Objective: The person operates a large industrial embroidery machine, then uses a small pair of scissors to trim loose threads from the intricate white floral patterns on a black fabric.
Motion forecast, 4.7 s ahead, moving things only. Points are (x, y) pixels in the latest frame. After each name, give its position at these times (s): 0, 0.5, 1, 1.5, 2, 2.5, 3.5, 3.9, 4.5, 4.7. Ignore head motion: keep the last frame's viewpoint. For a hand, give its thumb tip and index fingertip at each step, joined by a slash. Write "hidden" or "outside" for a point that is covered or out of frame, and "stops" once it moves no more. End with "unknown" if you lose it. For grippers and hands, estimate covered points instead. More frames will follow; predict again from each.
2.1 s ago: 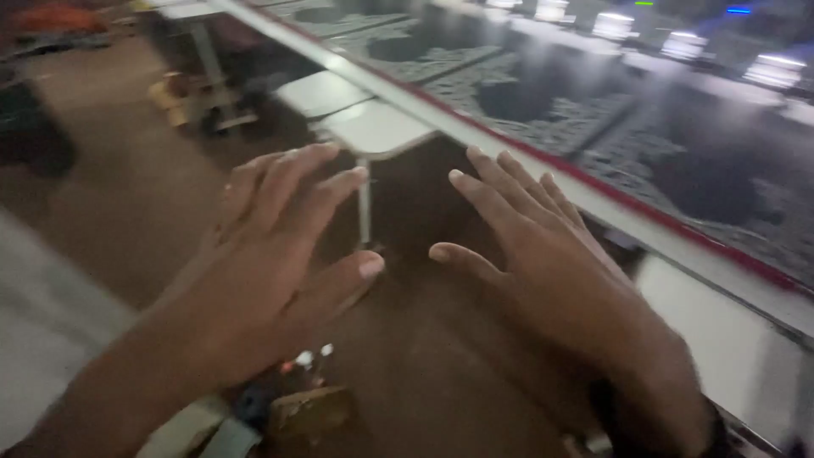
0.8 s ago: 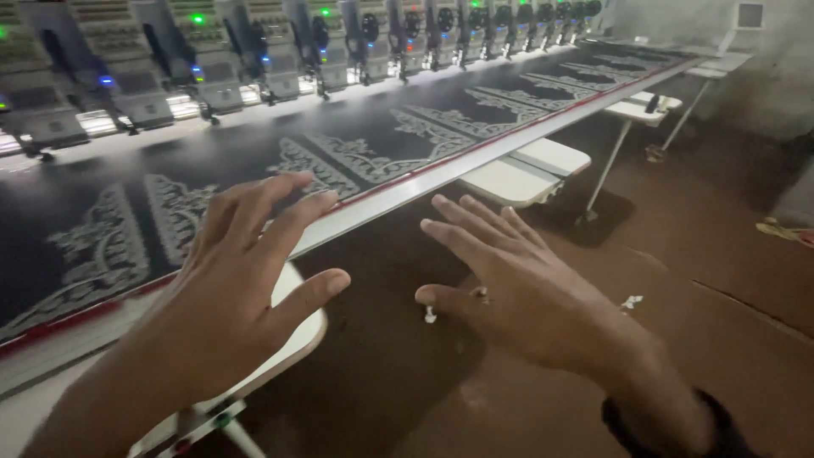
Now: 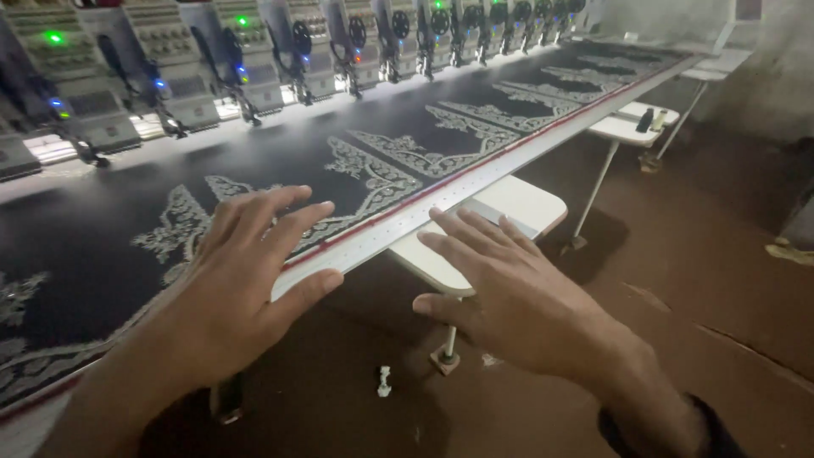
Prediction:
left hand: (334, 273)/(329, 207) (358, 259)/(346, 198) (464, 167)/(440, 135) (473, 107)/(454, 89) (465, 90)/(441, 78) (445, 81)/(425, 69) (517, 194)/(484, 185) (504, 293)/(473, 281) (482, 384)/(449, 361) (480, 375)/(450, 354)
right hand: (419, 307)/(421, 235) (434, 274)/(425, 211) (509, 184)/(492, 151) (504, 123)/(491, 99) (490, 98)/(474, 79) (466, 96)/(451, 75) (540, 207)/(514, 189) (530, 337)/(498, 315) (474, 350)/(455, 327) (464, 346)/(447, 323)

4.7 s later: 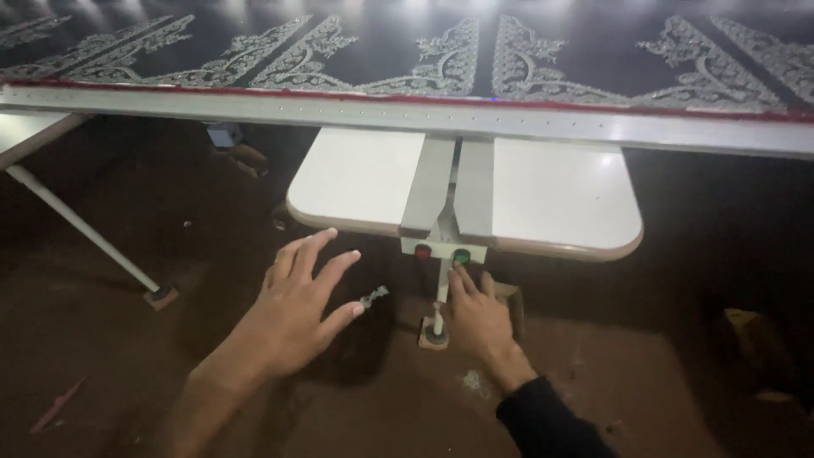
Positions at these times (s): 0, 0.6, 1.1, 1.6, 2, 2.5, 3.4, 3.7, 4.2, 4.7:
left hand: (358, 308)/(354, 259) (441, 242)/(430, 195) (610, 51)/(562, 19) outside outside outside outside outside outside outside
right hand: (437, 303)/(451, 269) (455, 306)/(464, 260) (640, 61)/(625, 16) outside outside outside outside outside outside outside

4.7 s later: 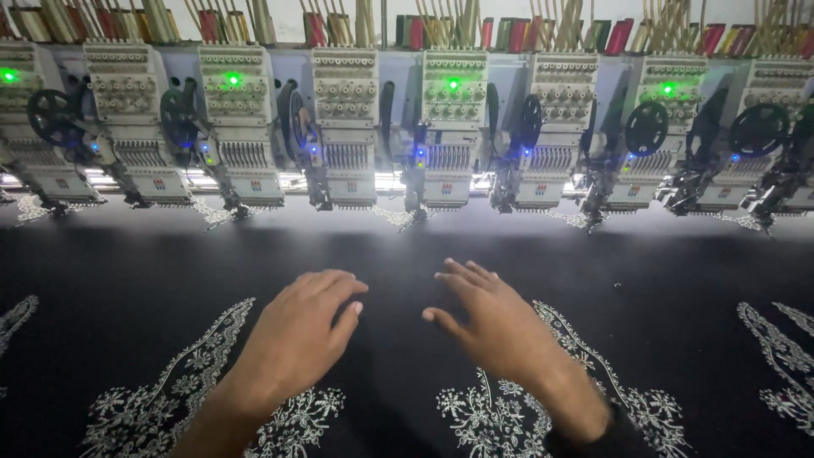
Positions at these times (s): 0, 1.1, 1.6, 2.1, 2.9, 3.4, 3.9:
left hand: (357, 305)/(364, 289) (384, 417)/(368, 375) (408, 339)/(394, 314) (406, 341)/(393, 315) (419, 407)/(417, 374) outside/(425, 439) outside
right hand: (424, 316)/(436, 274) (437, 369)/(451, 343) (423, 314)/(437, 293) (419, 328)/(425, 306) (422, 411)/(419, 376) outside outside

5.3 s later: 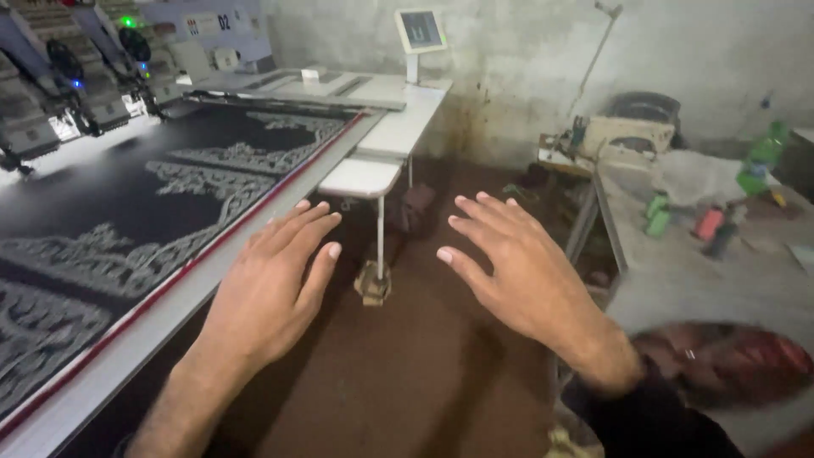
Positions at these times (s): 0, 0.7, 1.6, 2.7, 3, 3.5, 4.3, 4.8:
left hand: (334, 251)/(338, 219) (450, 47)/(450, 42) (460, 17)/(459, 14) (451, 6)/(448, 5) (444, 8)/(441, 6) (434, 21)/(430, 21) (441, 21)/(436, 21) (445, 29)/(440, 28)
right hand: (445, 258)/(450, 219) (478, 56)/(479, 48) (474, 21)/(473, 18) (458, 13)/(456, 13) (452, 13)/(449, 11) (446, 32)/(444, 32) (448, 27)/(446, 27) (447, 26)/(443, 24)

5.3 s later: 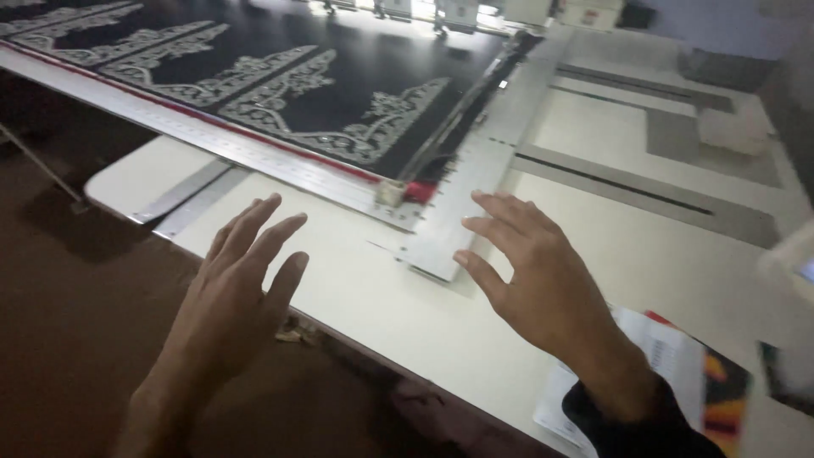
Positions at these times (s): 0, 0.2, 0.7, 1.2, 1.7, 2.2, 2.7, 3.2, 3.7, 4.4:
left hand: (301, 264)/(305, 218) (151, 226)/(163, 188) outside outside outside outside outside outside outside outside
right hand: (460, 260)/(461, 225) (304, 232)/(317, 183) outside outside outside outside outside outside outside outside

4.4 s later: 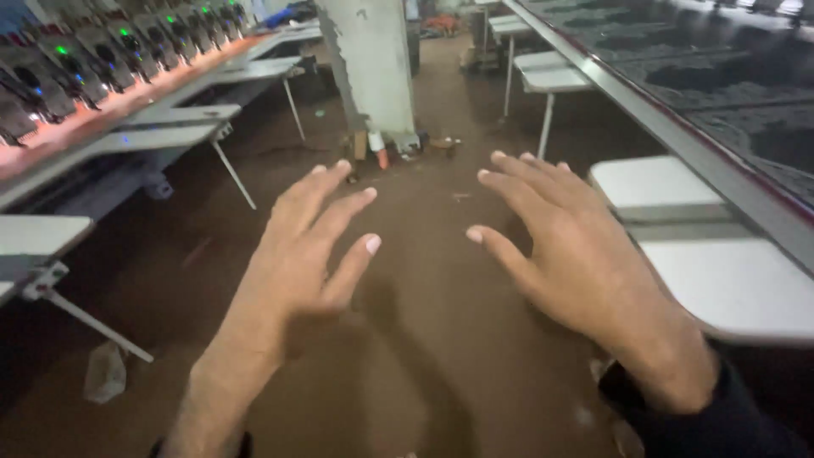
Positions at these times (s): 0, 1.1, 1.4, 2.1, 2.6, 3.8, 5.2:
left hand: (369, 243)/(369, 193) (431, 39)/(432, 29) (451, 18)/(454, 8) (465, 23)/(465, 20) (471, 9)/outside outside outside
right hand: (477, 236)/(484, 175) (479, 34)/(483, 21) (497, 13)/outside (501, 17)/(506, 5) (502, 7)/outside outside (505, 5)/outside

